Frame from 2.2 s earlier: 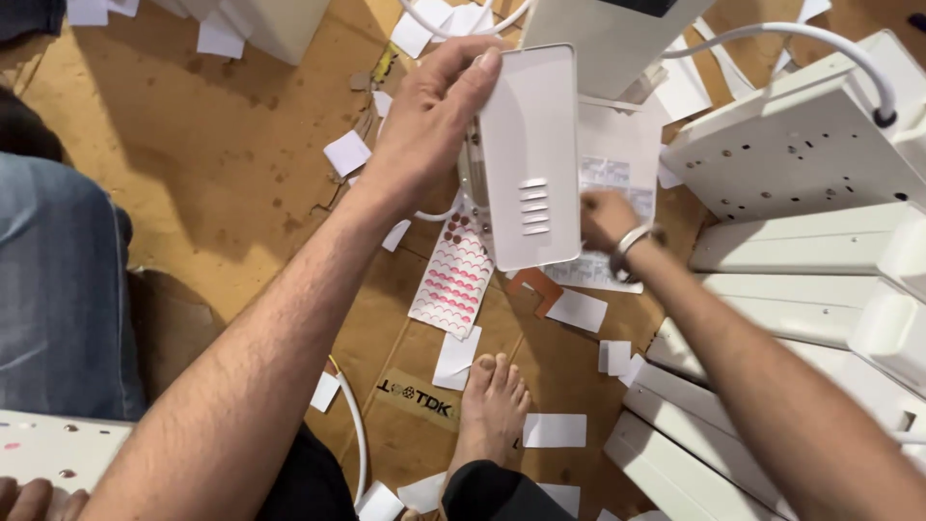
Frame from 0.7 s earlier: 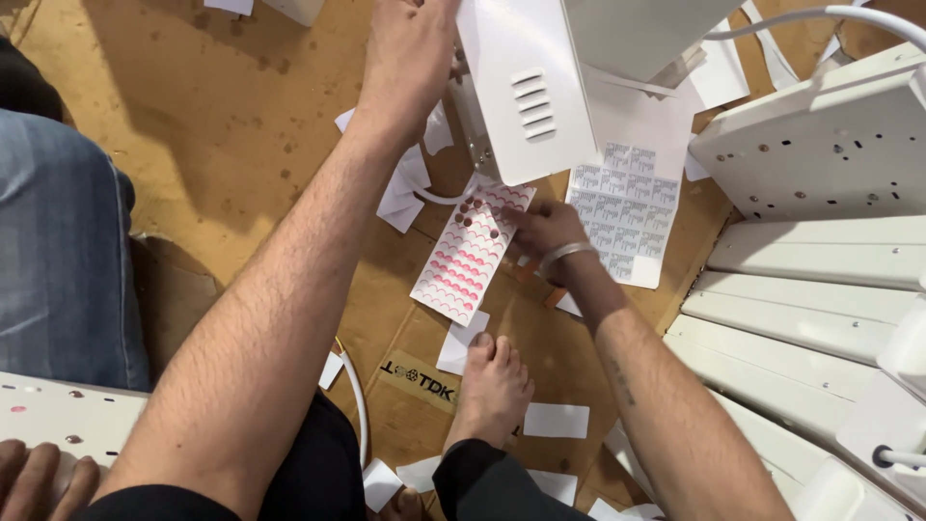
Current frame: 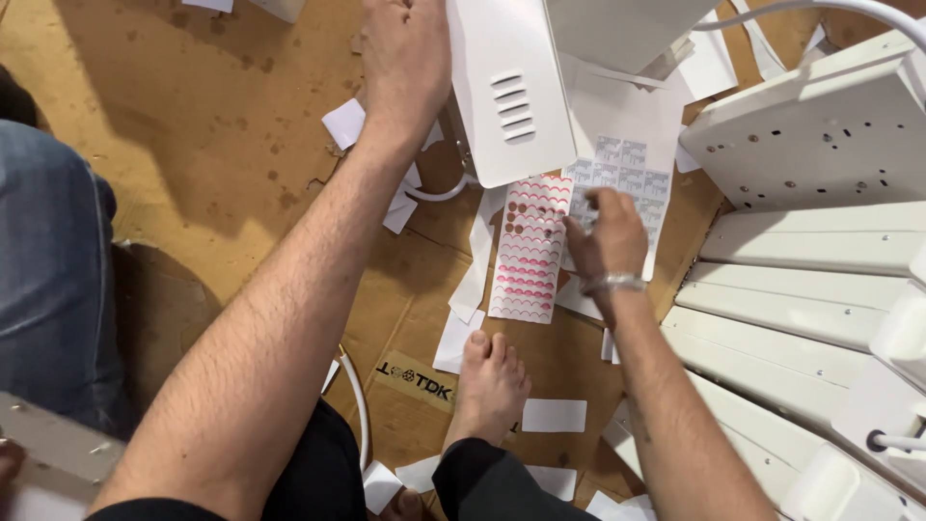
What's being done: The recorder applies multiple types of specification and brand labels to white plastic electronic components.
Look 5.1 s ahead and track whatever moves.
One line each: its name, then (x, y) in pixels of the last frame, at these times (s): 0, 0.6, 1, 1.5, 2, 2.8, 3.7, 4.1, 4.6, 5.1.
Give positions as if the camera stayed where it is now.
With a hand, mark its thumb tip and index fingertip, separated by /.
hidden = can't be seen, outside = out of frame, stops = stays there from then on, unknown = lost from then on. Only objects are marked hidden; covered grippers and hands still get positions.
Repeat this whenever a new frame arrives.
white vented electronic unit: (503, 87) (520, 102) (523, 106) (523, 109) (520, 103) (520, 93) (515, 46) (515, 46) (515, 46) (470, 73)
small round pink sticker: hidden hidden hidden hidden hidden hidden (591, 161) (587, 160) (584, 159) (421, 58)
left hand: outside/(420, 24) (438, 14)/(447, 44) (442, 20)/(447, 45) (441, 24)/(452, 40) (449, 9)/(448, 29) (506, 46)/outside (581, 165)/(578, 152) (573, 160)/(571, 145) (566, 160)/(558, 151) (412, 68)/(422, 65)
right hand: (559, 226)/(579, 209) (537, 269)/(540, 259) (538, 269)/(541, 263) (539, 270)/(541, 267) (537, 266)/(544, 261) (634, 170)/(649, 161) (600, 178)/(624, 141) (591, 181)/(589, 160) (588, 173)/(586, 167) (476, 174)/(557, 56)

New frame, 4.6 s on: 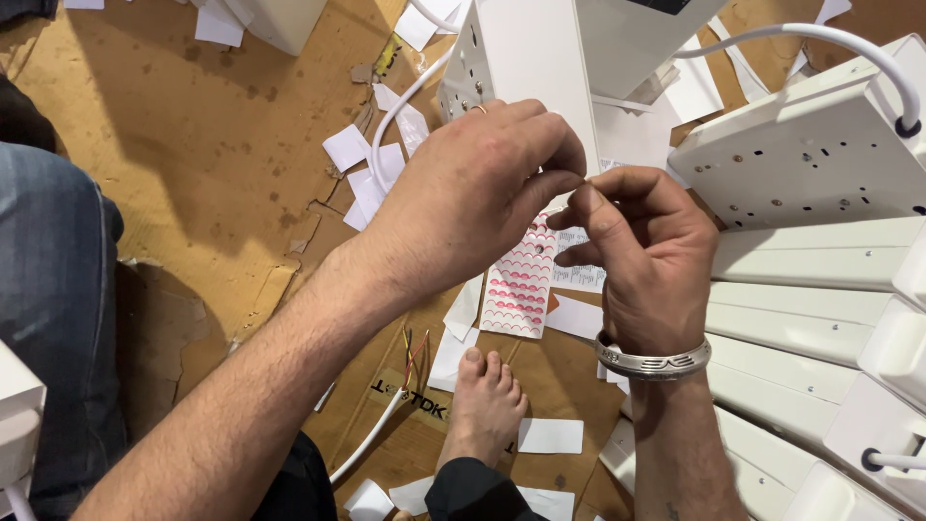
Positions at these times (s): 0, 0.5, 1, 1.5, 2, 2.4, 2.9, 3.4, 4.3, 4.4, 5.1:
white vented electronic unit: (521, 69) (480, 94) (466, 84) (471, 87) (480, 95) (488, 93) (490, 92) (510, 88) (532, 92) (531, 98) (562, 96)
sheet of grey specification labels: (577, 246) (577, 246) (577, 246) (577, 246) (577, 246) (577, 246) (577, 246) (577, 246) (577, 246) (577, 246) (606, 203)
small round pink sticker: (584, 179) (456, 74) (493, 108) (490, 108) (494, 112) (502, 107) (499, 108) hidden hidden hidden hidden
left hand: (567, 180)/(559, 170) (422, 87)/(430, 84) (453, 124)/(463, 125) (452, 118)/(460, 120) (455, 123)/(462, 125) (461, 116)/(463, 128) (459, 121)/(464, 136) outside/(417, 17) (547, 42)/outside (552, 47)/outside (504, 80)/(470, 55)
right hand: (587, 193)/(586, 187) (480, 190)/(560, 81) (489, 161)/(557, 74) (485, 167)/(550, 76) (489, 174)/(553, 87) (492, 170)/(558, 78) (487, 173)/(555, 82) (471, 189)/(574, 108) (537, 237)/(568, 218) (534, 254)/(566, 236) (635, 214)/(660, 220)

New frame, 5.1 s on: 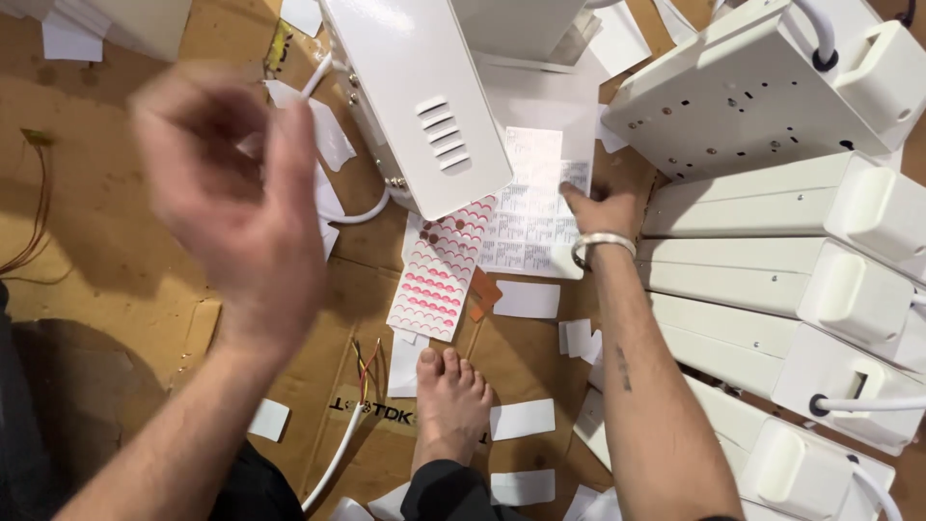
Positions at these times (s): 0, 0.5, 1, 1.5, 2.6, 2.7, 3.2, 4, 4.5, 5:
white vented electronic unit: (417, 101) (417, 101) (454, 105) (478, 96) (477, 81) (457, 84) (419, 87) (327, 95) (354, 84) (372, 82)
sheet of grey specification labels: (538, 181) (535, 287) (550, 160) (561, 116) (577, 69) (559, 71) (367, 106) (446, 212) (467, 227) (476, 237)
left hand: (323, 127)/(276, 105) (476, 272)/(461, 245) (459, 163)/(377, 79) (446, 169)/(366, 95) (409, 174)/(359, 114) (395, 177)/(342, 119) outside outside outside outside
right hand: (564, 191)/(593, 190) (588, 273)/(611, 225) (626, 152)/(617, 142) (613, 147)/(604, 134) (643, 120)/(618, 81) (636, 123)/(615, 84) (516, 159)/(496, 130) outside/(473, 5) (495, 210)/(529, 190) (494, 230)/(541, 206)

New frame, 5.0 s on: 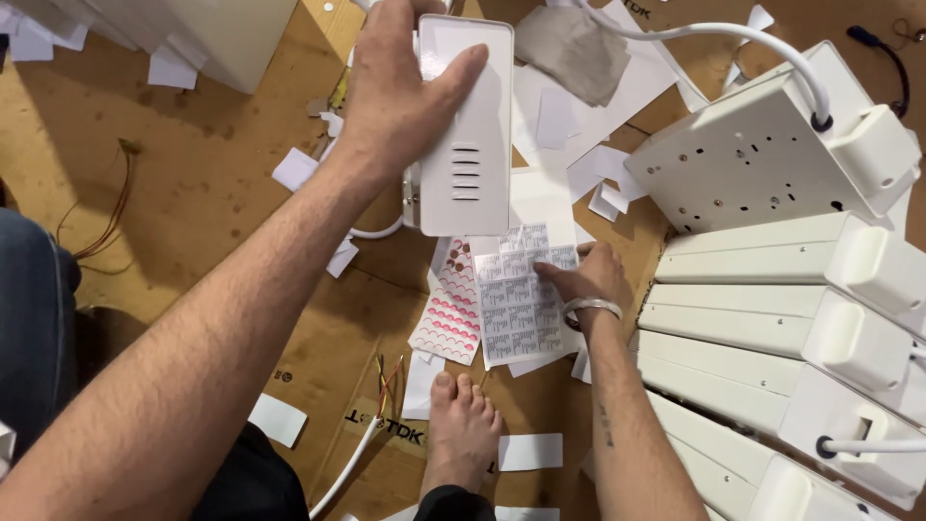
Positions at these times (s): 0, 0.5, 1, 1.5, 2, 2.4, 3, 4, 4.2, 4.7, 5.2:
white vented electronic unit: (460, 130) (419, 107) (438, 171) (389, 130) (395, 115) (428, 127) (470, 152) stops
sheet of grey specification labels: (524, 272) (507, 296) (507, 296) (507, 296) (507, 296) (507, 296) (538, 270) (545, 293) (543, 286) (539, 286) (529, 289)
white power cable: (373, 233) (373, 233) (282, 118) (270, 124) (272, 141) stops
left hand: (473, 52)/(436, 18) (362, 187)/(362, 184) (333, 186)/(336, 189) (291, 185)/(289, 179) (337, 196)/(317, 172) (362, 99)/(346, 80) (485, 306)/(465, 293) (523, 276)/(523, 266) (525, 288)/(527, 272) (526, 272)/(547, 271) (521, 255)/(556, 266)
right hand: (536, 270)/(580, 255) (396, 129)/outside (456, 189)/(519, 55) (392, 160)/(437, 3) (368, 151)/outside (445, 103)/(490, 48) (552, 262)/(609, 243) (596, 294)/(609, 278) (586, 287)/(612, 269) (572, 284)/(605, 264) (564, 283)/(577, 259)

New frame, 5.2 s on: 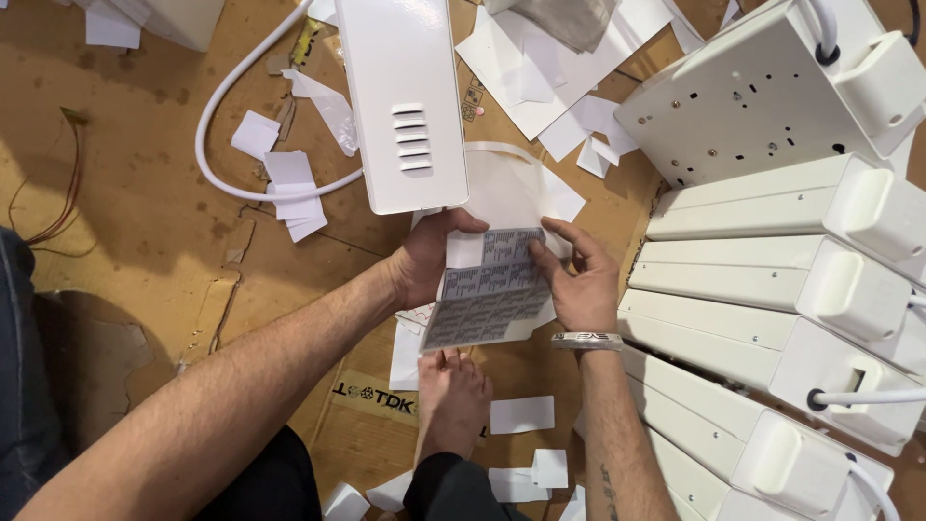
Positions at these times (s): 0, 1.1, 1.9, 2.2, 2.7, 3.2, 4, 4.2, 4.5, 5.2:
sheet of round pink stickers: (417, 314) (417, 314) (417, 314) (417, 314) (417, 314) (417, 314) (417, 314) (421, 222) (465, 247) (454, 242)
sheet of grey specification labels: (492, 258) (492, 263) (487, 265) (499, 265) (543, 281) (541, 270) (534, 278) (533, 256) (548, 252) (552, 235)
small grey specification label: hidden hidden hidden hidden (587, 223) (525, 239) (572, 214) hidden hidden hidden
left hand: (479, 221)/(521, 232) (481, 214)/(524, 234) (486, 223)/(516, 234) (488, 215)/(518, 228) (524, 237)/(522, 256) (511, 251)/(515, 227) (486, 374)/(497, 352) (449, 319)/(467, 311) (423, 300)/(413, 292) (495, 269)/(494, 248)
right hand: (530, 249)/(545, 223) (536, 247)/(546, 231) (535, 249)/(546, 233) (540, 248)/(550, 236) (611, 223)/(620, 221) (528, 245)/(526, 224) (525, 256)/(576, 223) (467, 274)/(528, 217) (522, 251)/(604, 217) (602, 218)/(667, 184)

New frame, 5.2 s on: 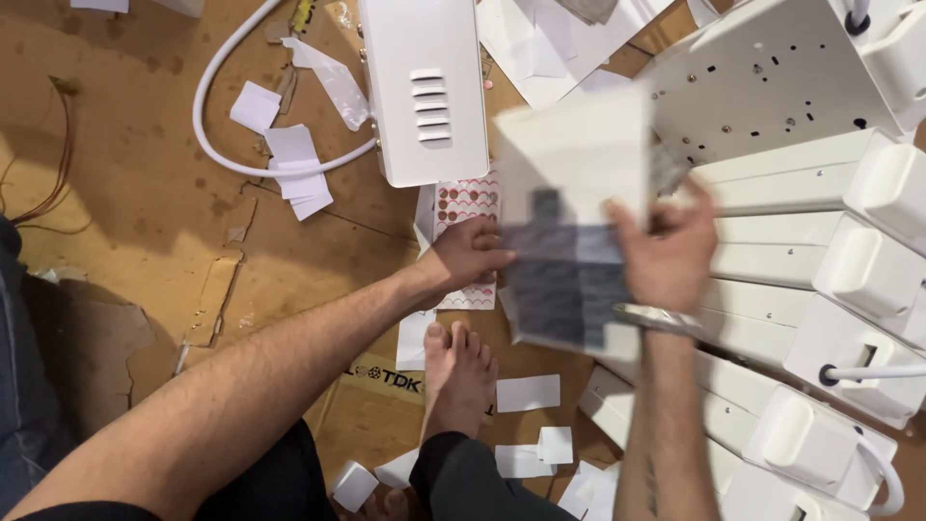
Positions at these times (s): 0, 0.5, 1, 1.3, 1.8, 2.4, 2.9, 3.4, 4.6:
white vented electronic unit: (424, 87) (424, 87) (424, 87) (424, 87) (424, 87) (424, 87) (424, 87) (424, 87) (404, 125)
sheet of round pink stickers: (466, 232) (467, 240) (594, 258) (641, 359) (551, 326) hidden hidden hidden hidden
sheet of grey specification labels: (573, 224) (727, 140) (727, 167) (758, 172) (665, 201) (501, 354) stops
orange notched template: hidden hidden (499, 298) (499, 298) (503, 315) (519, 372) (485, 214) (396, 12) (357, 9)
small grey specification label: hidden hidden hidden hidden (859, 140) (573, 160) (572, 143) outside outside
left hand: (508, 260)/(506, 238) (469, 282)/(433, 206) (541, 327)/(564, 286) (556, 388)/(602, 355) (494, 317)/(508, 294) (489, 347)/(511, 339) (424, 243)/(434, 201) outside (330, 2)/outside
right hand: (622, 208)/(690, 174) (771, 207)/(843, 194) (797, 199)/(833, 209) (848, 243)/(813, 269) (718, 218)/(832, 183) (566, 272)/(600, 174) (524, 234)/(582, 143) (454, 9)/outside outside

